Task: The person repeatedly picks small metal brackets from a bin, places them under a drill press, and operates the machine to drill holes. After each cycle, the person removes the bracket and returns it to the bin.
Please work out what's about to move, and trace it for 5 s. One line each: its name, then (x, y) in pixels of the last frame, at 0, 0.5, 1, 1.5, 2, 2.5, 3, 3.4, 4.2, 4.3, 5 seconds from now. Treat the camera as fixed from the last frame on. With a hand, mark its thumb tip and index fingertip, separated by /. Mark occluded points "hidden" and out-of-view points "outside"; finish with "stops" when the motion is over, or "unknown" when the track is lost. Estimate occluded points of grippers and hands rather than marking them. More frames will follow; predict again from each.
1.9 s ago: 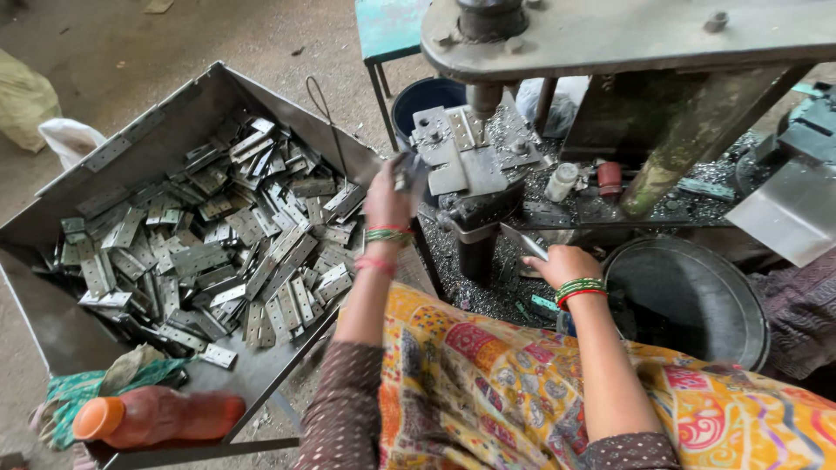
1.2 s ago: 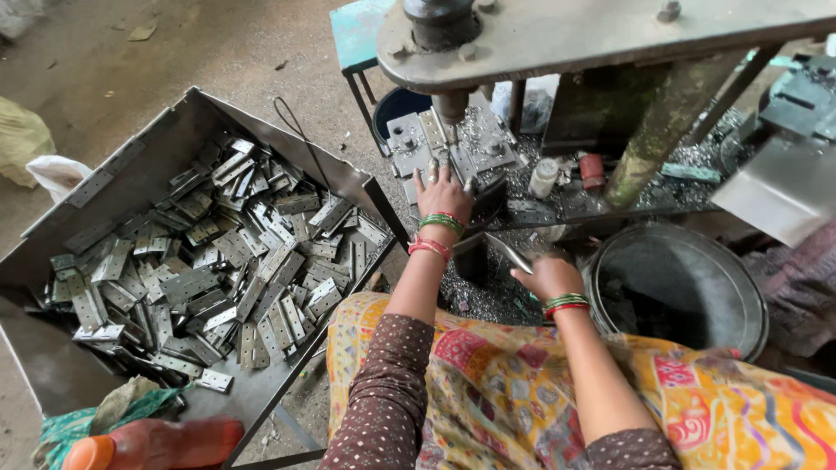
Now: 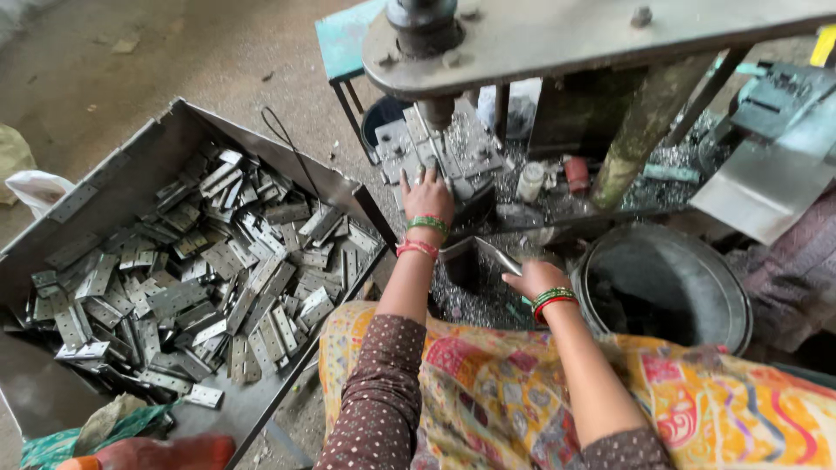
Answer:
metal drill press lever: (500, 257) (500, 256) (500, 258) (498, 252) (497, 251) (498, 255) (498, 254) (501, 260) (508, 260) (513, 254) (499, 237)
steel hinge bracket: (428, 144) (430, 143) (428, 142) (435, 194) (421, 183) (439, 168) (435, 161) (434, 155) (430, 138) (434, 133) (425, 135)
left hand: (447, 182)/(442, 183) (441, 172)/(437, 172) (435, 165)/(438, 170) (452, 201)/(449, 193) (434, 207)/(425, 184) (455, 190)/(442, 184) (456, 186)/(444, 184) (451, 186)/(444, 187) (449, 171)/(448, 172) (449, 182)/(449, 180) (301, 322)/(275, 318)
right hand: (503, 273)/(524, 280) (504, 273)/(523, 278) (504, 274)/(524, 278) (501, 273)/(523, 272) (500, 272)/(522, 275) (504, 278)/(527, 283) (504, 279)/(527, 284) (502, 278)/(525, 279) (511, 276)/(535, 281) (511, 275)/(538, 280) (506, 256)/(541, 265)

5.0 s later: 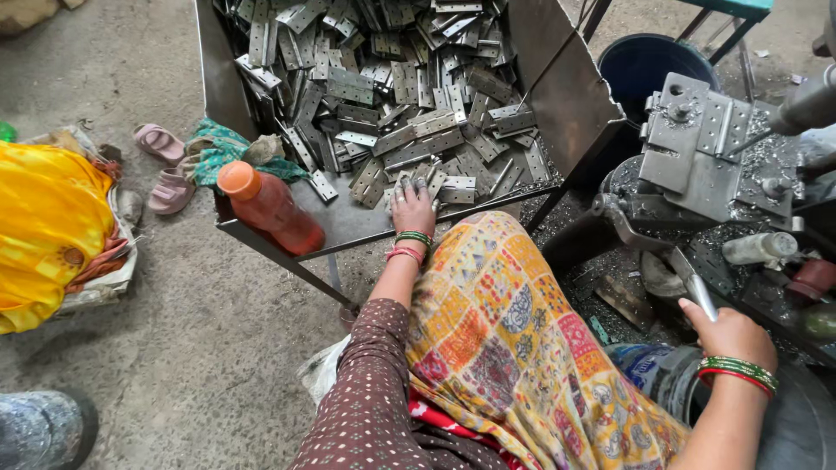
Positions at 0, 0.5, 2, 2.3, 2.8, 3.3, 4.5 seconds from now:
metal drill press lever: (690, 279) (691, 287) (686, 286) (673, 289) (673, 289) (676, 286) (689, 280)
steel hinge bracket: (415, 187) (446, 169) (723, 164) (712, 174) (726, 158) (731, 137) (733, 227)
left hand: (433, 202)/(417, 181) (451, 176)/(463, 159) (705, 199)/(691, 188) (702, 208)/(679, 196) (695, 201)/(682, 198) (690, 186)/(682, 182) (689, 241)/(695, 227)
right hand: (682, 303)/(705, 337) (682, 305)/(704, 330) (669, 311)/(684, 336) (660, 313)/(672, 336) (660, 315)/(673, 337) (662, 314)/(675, 336) (711, 288)/(708, 320)

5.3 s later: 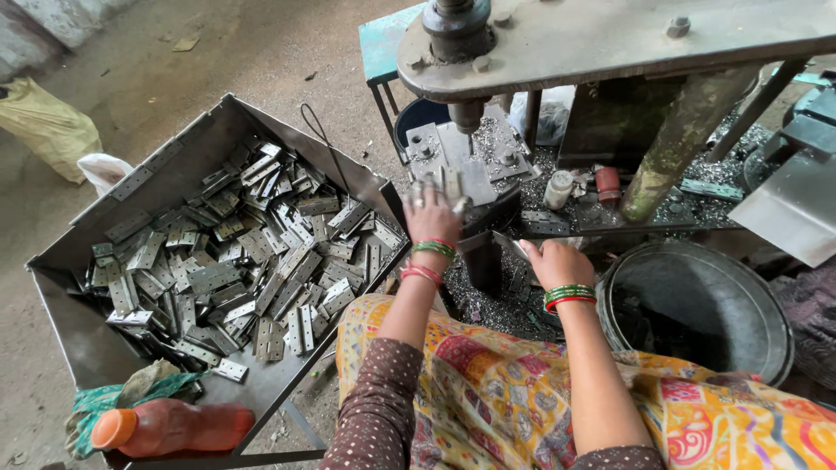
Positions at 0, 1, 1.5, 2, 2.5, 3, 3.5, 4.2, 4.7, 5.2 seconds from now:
metal drill press lever: (512, 244) (522, 264) (524, 253) (524, 253) (528, 251) (526, 241) (529, 240) (528, 242) (525, 246) (528, 256)
steel hinge bracket: (444, 184) (466, 171) (469, 157) (465, 141) (465, 136) (465, 132) (465, 132) (465, 132) (465, 132) hidden
steel hinge bracket: (299, 329) (299, 329) (299, 329) (299, 329) (299, 329) (299, 329) (295, 307) (434, 171) (475, 174) (461, 154)
left hand: (460, 203)/(438, 184) (482, 189)/(469, 182) (479, 181)/(472, 179) (469, 170)/(469, 169) (474, 164)/(472, 169) (354, 245)/(347, 235) (314, 317)/(297, 307) (442, 196)/(443, 173) (493, 190)/(476, 180) (480, 184)/(474, 175)
right hand: (523, 242)/(546, 263) (521, 281)/(546, 287) (523, 274)/(550, 279) (526, 273)/(552, 278) (530, 273)/(557, 282) (532, 264)/(562, 275) (531, 257)/(564, 268) (527, 261)/(556, 267) (525, 265)/(548, 271) (528, 276)/(552, 281)

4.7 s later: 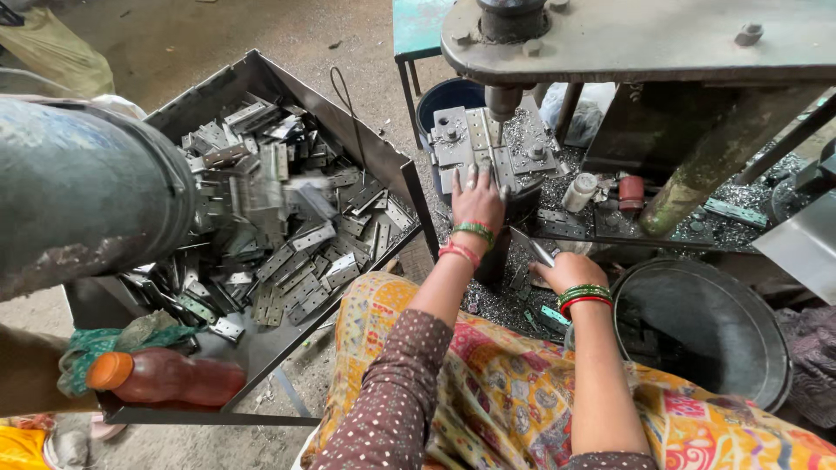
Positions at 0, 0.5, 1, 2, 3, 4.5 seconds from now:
steel hinge bracket: (491, 168) (480, 147) (475, 131) (475, 124) (463, 174) (486, 162)
left hand: (507, 187)/(491, 175) (494, 180)/(488, 169) (491, 176)/(488, 176) (486, 151)/(484, 154) (472, 193)/(467, 177) (501, 182)/(490, 182)

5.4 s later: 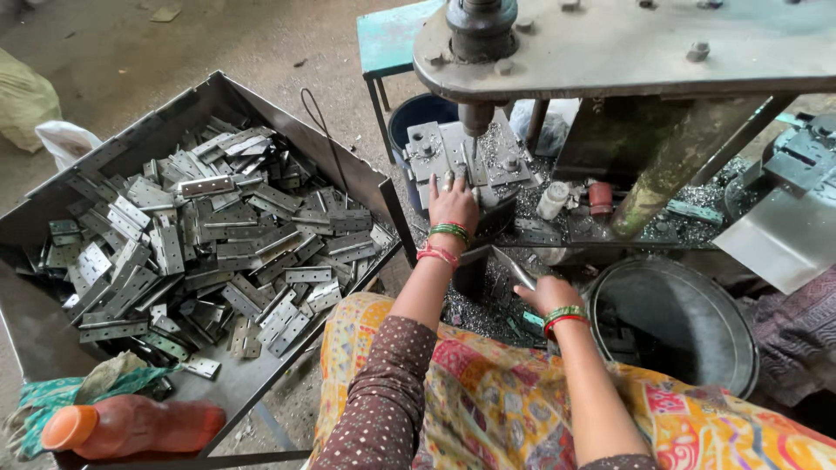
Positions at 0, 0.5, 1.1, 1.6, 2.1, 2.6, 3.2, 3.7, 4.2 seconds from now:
metal drill press lever: (515, 268) (515, 262) (517, 254) (520, 246) (517, 247) stops
steel hinge bracket: (462, 159) (461, 144) (459, 133) (459, 133) (459, 133) (459, 133) (459, 133) hidden hidden
steel hinge bracket: hidden hidden hidden (251, 243) (278, 219) (467, 178) (467, 171) (460, 154) (459, 140)
left hand: (472, 187)/(467, 185) (472, 173)/(466, 177) (420, 197)/(414, 179) (260, 255)/(253, 240) (277, 226)/(276, 216) (466, 199)/(455, 173) (473, 194)/(466, 186) (475, 186)/(469, 185) (464, 192)/(465, 188)
right hand: (515, 282)/(540, 291) (515, 278)/(539, 286) (515, 278)/(545, 288) (521, 263)/(554, 275) (519, 268)/(548, 278) (515, 271)/(540, 281) (515, 278)/(540, 286) (516, 274)/(542, 282) (516, 279)/(543, 289)

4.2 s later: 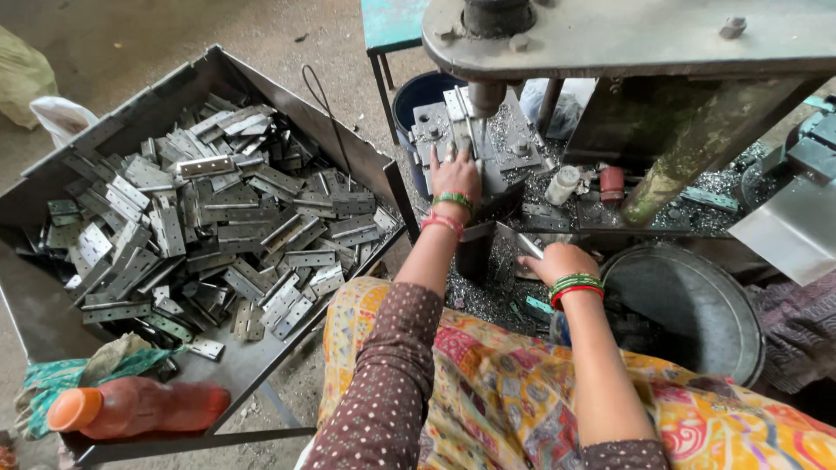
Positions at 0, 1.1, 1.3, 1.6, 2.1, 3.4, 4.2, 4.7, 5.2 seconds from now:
metal drill press lever: (520, 240) (514, 233) (513, 233) (513, 234) (516, 238) (525, 241) (525, 258) (524, 250) (527, 249)
steel hinge bracket: (464, 123) (483, 166) (496, 190) (465, 146) (478, 170) (473, 136) (474, 140) (467, 121) (466, 113)
left hand: (470, 177)/(470, 174) (483, 200)/(478, 198) (488, 206)/(485, 194) (479, 169)/(474, 162) (487, 191)/(469, 176) (484, 166)/(478, 167) (478, 181)/(478, 182) (480, 161)/(474, 167) (480, 157)/(478, 161)
right hand: (521, 266)/(548, 276) (521, 240)/(547, 266) (520, 240)/(546, 266) (517, 243)/(544, 268) (516, 245)/(543, 266) (524, 263)/(553, 276) (523, 278)/(546, 289) stops

